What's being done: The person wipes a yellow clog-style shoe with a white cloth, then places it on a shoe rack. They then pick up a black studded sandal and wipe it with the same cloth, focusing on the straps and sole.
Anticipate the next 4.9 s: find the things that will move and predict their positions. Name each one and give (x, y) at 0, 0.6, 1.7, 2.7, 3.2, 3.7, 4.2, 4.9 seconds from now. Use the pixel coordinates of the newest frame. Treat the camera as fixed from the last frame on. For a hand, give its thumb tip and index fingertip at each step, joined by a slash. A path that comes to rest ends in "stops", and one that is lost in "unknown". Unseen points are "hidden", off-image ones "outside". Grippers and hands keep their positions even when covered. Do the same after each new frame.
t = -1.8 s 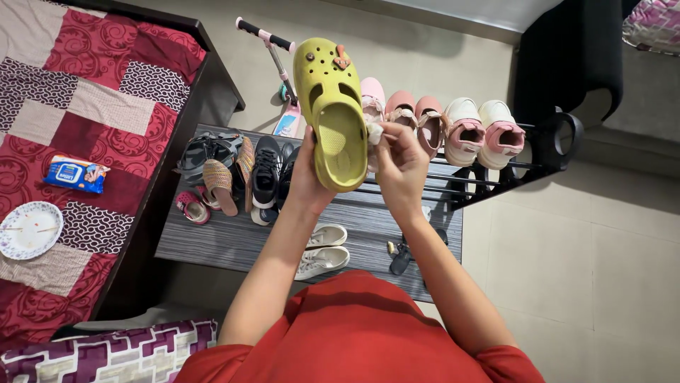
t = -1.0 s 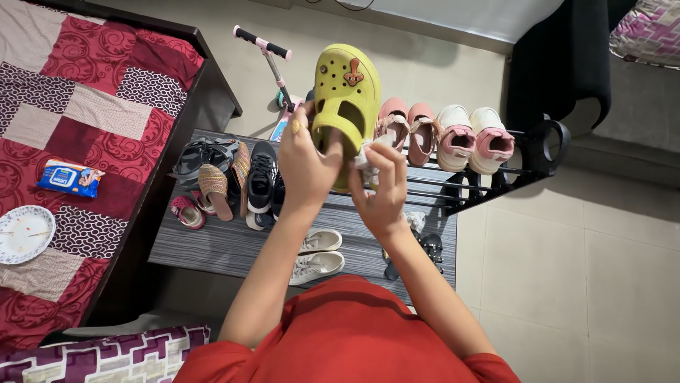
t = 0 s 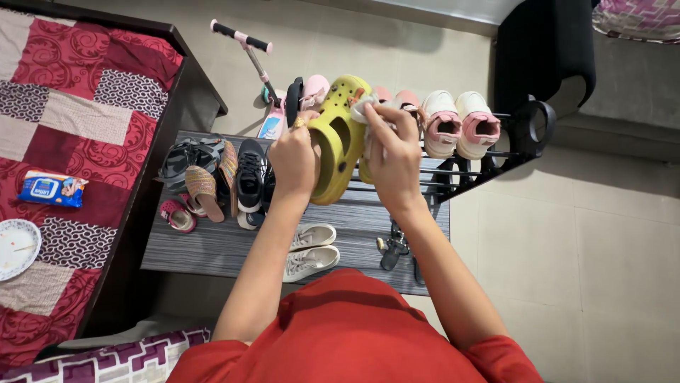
yellow clog shoe: (340, 136) (347, 136) (345, 138) (345, 134) (322, 146) (327, 158) (334, 148) (324, 121)
white cloth wipe: (363, 109) (368, 111) (365, 174) (366, 167) (363, 134) (376, 138) (401, 122) (342, 179)
left hand: (309, 134)/(316, 115) (325, 131)/(329, 115) (322, 130)/(328, 119) (336, 143)/(338, 140) (352, 158)/(349, 138) (345, 164)/(346, 150) (342, 161)/(337, 139) (311, 129)/(316, 110)
right hand: (377, 135)/(368, 108) (379, 128)/(377, 109) (370, 177)/(365, 162) (378, 162)/(380, 148) (366, 149)/(359, 137) (371, 160)/(362, 144) (404, 135)/(406, 118) (362, 194)/(347, 173)

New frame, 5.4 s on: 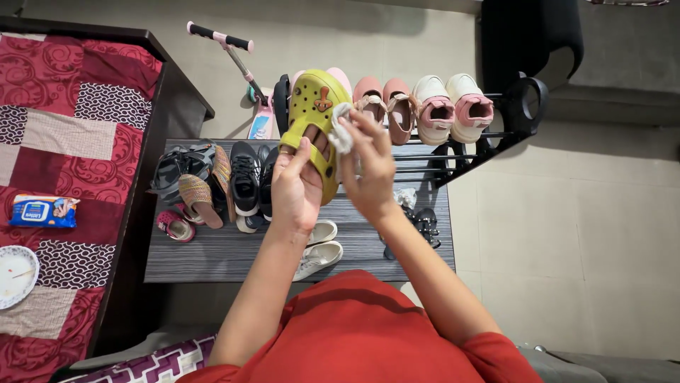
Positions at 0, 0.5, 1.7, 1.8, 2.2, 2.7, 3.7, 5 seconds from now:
yellow clog shoe: (316, 128) (328, 136) (315, 120) (318, 124) (316, 132) (307, 141) (308, 139) (312, 138)
white cloth wipe: (341, 128) (342, 108) (352, 145) (370, 117) (338, 114) (335, 117) (346, 118) (364, 124)
left hand: (304, 138)/(311, 117) (323, 145)/(329, 124) (324, 141)/(327, 116) (334, 143)/(334, 120) (338, 145)/(351, 157) (347, 165)/(352, 154) (344, 168)/(348, 134) (347, 150)/(339, 149)
right hand: (349, 148)/(345, 125) (365, 119)/(356, 103) (373, 143)/(364, 131) (384, 124)/(380, 109) (354, 137)/(341, 120) (351, 135)/(330, 115) (357, 132)/(342, 117) (374, 130)/(365, 114)

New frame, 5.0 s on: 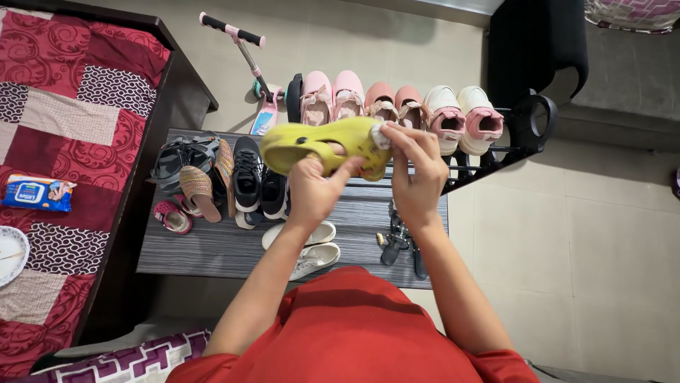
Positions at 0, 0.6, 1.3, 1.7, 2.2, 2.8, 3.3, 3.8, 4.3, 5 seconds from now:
yellow clog shoe: (324, 146) (344, 151) (338, 147) (353, 157) (342, 148) (299, 130) (309, 132) (304, 137) (303, 141) (327, 134)
white cloth wipe: (379, 136) (357, 141) (359, 153) (353, 138) (358, 129) (370, 155) (358, 124) (364, 123) (353, 139) (341, 165)
left hand: (360, 160)/(350, 158) (382, 206)/(381, 203) (355, 187)/(358, 187) (364, 199)/(372, 200) (358, 193)/(364, 193) (318, 165)/(331, 156) (335, 158)/(349, 142) (330, 162)/(348, 137) (330, 168)/(342, 141) (282, 138)/(342, 125)
right hand: (389, 143)/(381, 127) (366, 141)/(358, 129) (373, 153)/(364, 140) (371, 148)/(359, 136) (359, 147)/(349, 134) (379, 162)/(370, 152) (362, 138)/(355, 126) (370, 144)/(358, 127) (366, 147)/(356, 132) (347, 178)/(334, 166)

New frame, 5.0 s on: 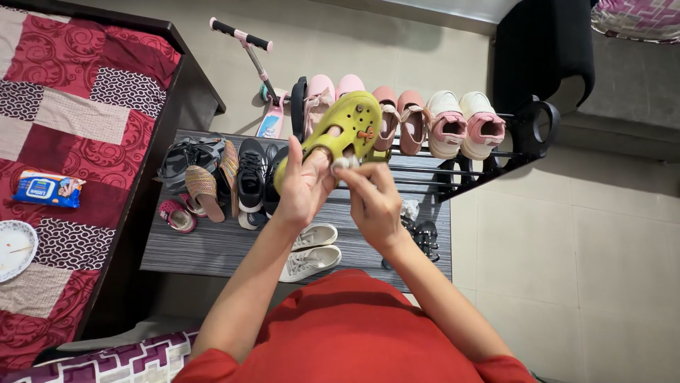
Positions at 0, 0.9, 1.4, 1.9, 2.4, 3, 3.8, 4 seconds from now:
yellow clog shoe: (331, 135) (342, 137) (331, 143) (308, 131) (326, 127) (347, 120) (394, 106) (387, 110)
white cloth wipe: (344, 165) (377, 112) (336, 130) (350, 111) (370, 102) (397, 98) (438, 95) (444, 93)
left hand: (287, 139)/(346, 126) (280, 139)/(356, 130) (325, 147)/(344, 138) (329, 137)/(335, 130) (332, 130)/(338, 120) (353, 124)/(358, 112) (401, 115)/(409, 110) (402, 122)/(406, 113)
right hand: (351, 178)/(337, 166) (383, 117)/(385, 101) (351, 146)/(340, 137) (362, 126)/(353, 112) (383, 107)/(376, 96) (399, 112)/(398, 103) (433, 117)/(435, 100) (448, 104)/(451, 90)

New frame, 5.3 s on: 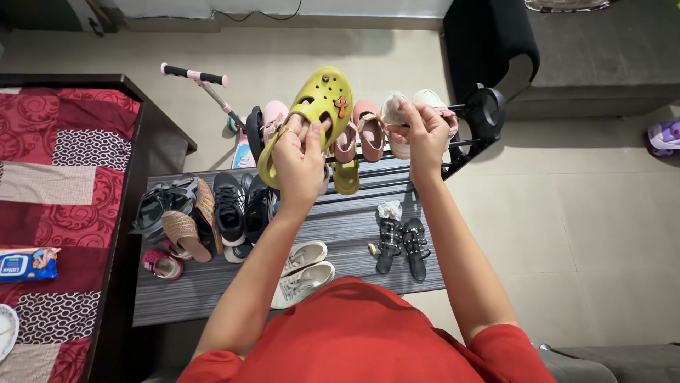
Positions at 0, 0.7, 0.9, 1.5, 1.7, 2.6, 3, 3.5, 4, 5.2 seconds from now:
yellow clog shoe: (310, 117) (292, 121) (295, 130) (276, 137) (278, 150) (359, 169) (377, 175) (394, 202) (382, 167) (368, 160)
white cloth wipe: (394, 109) (309, 141) (323, 101) (353, 90) (300, 136) (411, 186) (395, 228) hidden hidden (400, 203)
left hand: (318, 123)/(320, 115) (282, 129)/(279, 116) (289, 136)/(281, 118) (304, 156)/(296, 137) (312, 171)/(308, 144) (352, 179)/(354, 162) (373, 183)/(370, 172) (384, 208)/(388, 203) (351, 200)/(344, 198) (354, 210)/(349, 208)
right hand: (408, 107)/(401, 107) (319, 148)/(311, 137) (336, 106)/(330, 94) (357, 93)/(357, 81) (314, 138)/(302, 130) (423, 169)/(410, 180) (374, 226)/(381, 216) (401, 228)/(399, 229) (389, 173)/(388, 181) (405, 200)/(405, 202)

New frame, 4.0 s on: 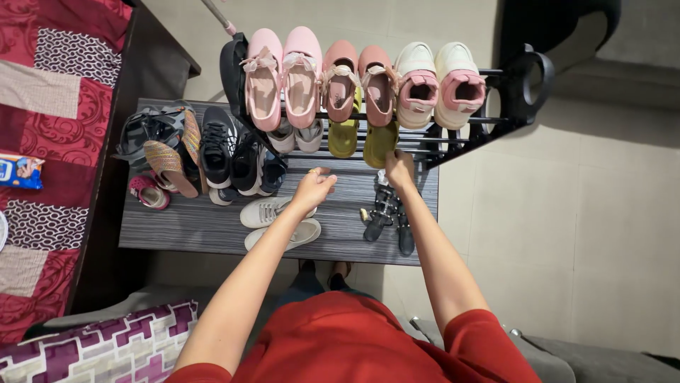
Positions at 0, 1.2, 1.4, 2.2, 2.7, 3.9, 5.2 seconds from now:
yellow clog shoe: (380, 143) (366, 130) stops
white cloth wipe: hidden (397, 183) (396, 185) (378, 174) (378, 174) (372, 171) (387, 239)
left hand: (336, 175)/(331, 169) (338, 187)/(335, 181) (336, 188)/(342, 190) (308, 193)/(300, 187) (286, 198)/(279, 192) (335, 200)/(333, 201) (378, 221)/(375, 222)
right hand: (388, 150)/(387, 158) (401, 182)/(402, 183) (402, 184)/(401, 184) (389, 180)/(390, 174) (386, 181)/(385, 179) (368, 180)/(373, 168) (409, 231)/(408, 232)

